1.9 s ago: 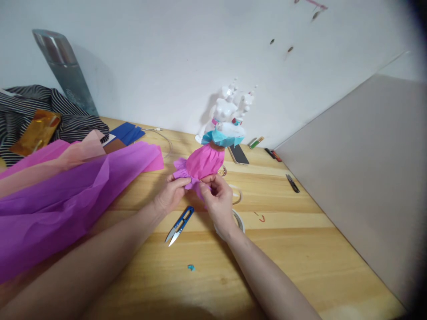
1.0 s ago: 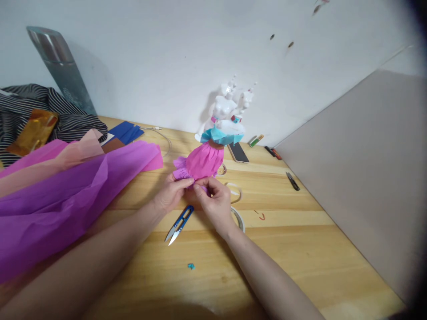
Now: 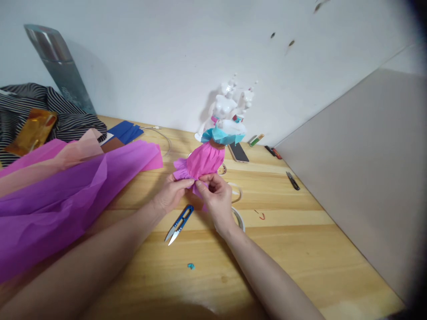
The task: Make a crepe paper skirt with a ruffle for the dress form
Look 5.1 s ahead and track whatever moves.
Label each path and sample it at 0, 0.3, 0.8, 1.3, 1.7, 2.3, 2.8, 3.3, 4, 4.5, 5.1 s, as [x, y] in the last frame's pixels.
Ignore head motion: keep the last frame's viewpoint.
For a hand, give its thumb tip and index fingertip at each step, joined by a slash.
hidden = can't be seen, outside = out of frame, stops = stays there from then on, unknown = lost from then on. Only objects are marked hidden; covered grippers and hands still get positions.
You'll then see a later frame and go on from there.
purple crepe paper ruffle strip: [193, 182] [193, 183] [192, 183] [194, 187] [194, 187] [194, 188] [192, 186] [197, 190] [197, 190] [198, 189] [210, 198]
roll of white double-sided tape: [230, 222] [230, 222] [230, 222] [230, 222] [230, 222] [230, 222] [230, 222] [230, 222] [229, 223] [229, 215] [223, 203]
left hand: [196, 180]/[197, 173] [196, 180]/[197, 173] [195, 180]/[195, 174] [196, 189]/[196, 181] [193, 187]/[195, 182] [188, 179]/[190, 180] [192, 179]/[191, 175] [191, 176]/[188, 173] [191, 174]/[189, 175] [189, 173]/[191, 183] [210, 211]/[210, 204]
right hand: [197, 182]/[200, 183] [197, 181]/[199, 186] [196, 179]/[199, 184] [196, 178]/[199, 182] [196, 179]/[199, 184] [196, 180]/[199, 185] [195, 181]/[197, 184] [202, 198]/[202, 198] [228, 218]/[221, 220] [246, 235]/[244, 238] [240, 224]/[243, 227]

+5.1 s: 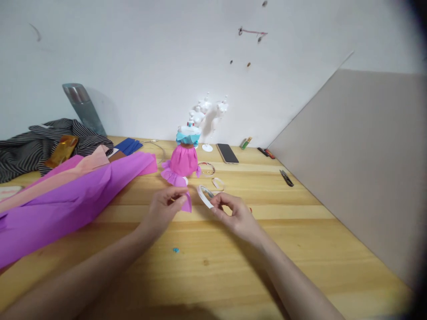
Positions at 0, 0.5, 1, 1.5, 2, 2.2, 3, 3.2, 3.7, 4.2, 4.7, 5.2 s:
left hand: [186, 198]/[188, 194] [187, 197]/[184, 200] [182, 195]/[179, 196] [194, 184]/[187, 189] [184, 194]/[184, 197] [184, 196]/[185, 200] [195, 211]/[190, 221] [194, 212]/[189, 222] [196, 204]/[199, 205] [198, 195]/[204, 197] [194, 196]/[197, 201] [195, 201]/[194, 207]
right hand: [211, 208]/[215, 211] [211, 207]/[209, 208] [206, 211]/[206, 212] [206, 212]/[206, 213] [206, 209]/[208, 210] [206, 207]/[208, 208] [211, 204]/[212, 206] [209, 205]/[213, 208] [219, 204]/[224, 207] [218, 204]/[221, 205] stops

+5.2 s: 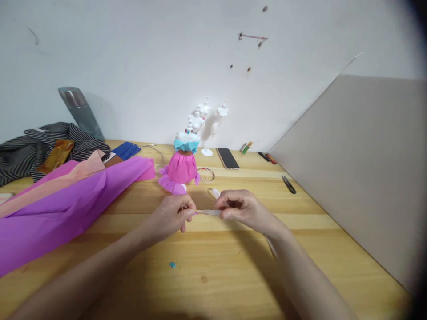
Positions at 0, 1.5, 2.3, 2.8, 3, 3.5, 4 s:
roll of white double-sided tape: [211, 212] [223, 214] [223, 213] [225, 219] [226, 222] [214, 209] [194, 191]
left hand: [192, 212]/[192, 218] [194, 217]/[191, 220] [199, 221]/[196, 223] [207, 220]/[196, 221] [213, 232]/[212, 226] [180, 218]/[188, 225] [157, 194]/[167, 204]
right hand: [216, 215]/[219, 213] [249, 186]/[218, 202] [253, 194]/[225, 203] [270, 201]/[236, 210] [270, 205]/[239, 213] [210, 207]/[212, 210] [208, 210]/[203, 210]

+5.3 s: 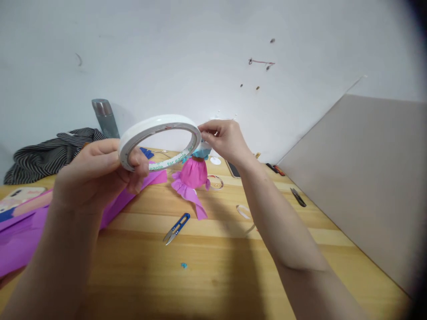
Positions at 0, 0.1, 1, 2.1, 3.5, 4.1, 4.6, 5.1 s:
small dress form with pink crepe skirt and blue collar: [195, 167] [195, 167] [188, 174] [188, 171] stops
purple crepe paper ruffle strip: [191, 195] [191, 195] [191, 195] [191, 195] [191, 195] [191, 195] [195, 198] [192, 203]
roll of white double-sided tape: [161, 143] [159, 143] [172, 157] [223, 220] [231, 207] [239, 205] [234, 205] [233, 203]
left hand: [125, 157]/[137, 160] [123, 156]/[136, 160] [134, 168]/[149, 174] [202, 214]/[207, 215] [204, 219]/[203, 223] [197, 210]/[193, 217] [190, 203]/[186, 207] [191, 201]/[190, 204]
right hand: [204, 135]/[194, 133] [201, 134]/[192, 133] [191, 137]/[187, 131] [248, 232]/[237, 243] [235, 200]/[247, 214] [244, 198]/[254, 214] [238, 199]/[250, 214] [239, 199]/[249, 213]

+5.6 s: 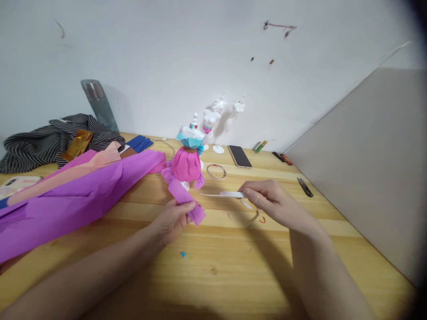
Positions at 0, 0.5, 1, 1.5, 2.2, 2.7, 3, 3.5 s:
purple crepe paper ruffle strip: [182, 195] [177, 192] [172, 190] [175, 191] [179, 192] [182, 184] stops
roll of white double-sided tape: [232, 195] [215, 195] [212, 192] [218, 193] [212, 199] [254, 186] [240, 193] [229, 200]
left hand: [199, 202]/[195, 200] [193, 198]/[186, 197] [189, 195]/[183, 195] [187, 196]/[185, 195] [177, 189]/[179, 190] [185, 193]/[191, 219] [198, 203]/[193, 210] [200, 202]/[195, 211]
right hand: [242, 189]/[257, 206] [221, 194]/[230, 208] [218, 192]/[223, 206] [225, 190]/[233, 207] [218, 196]/[227, 210] [278, 178]/[268, 192] [258, 187]/[257, 204] [242, 194]/[247, 212]

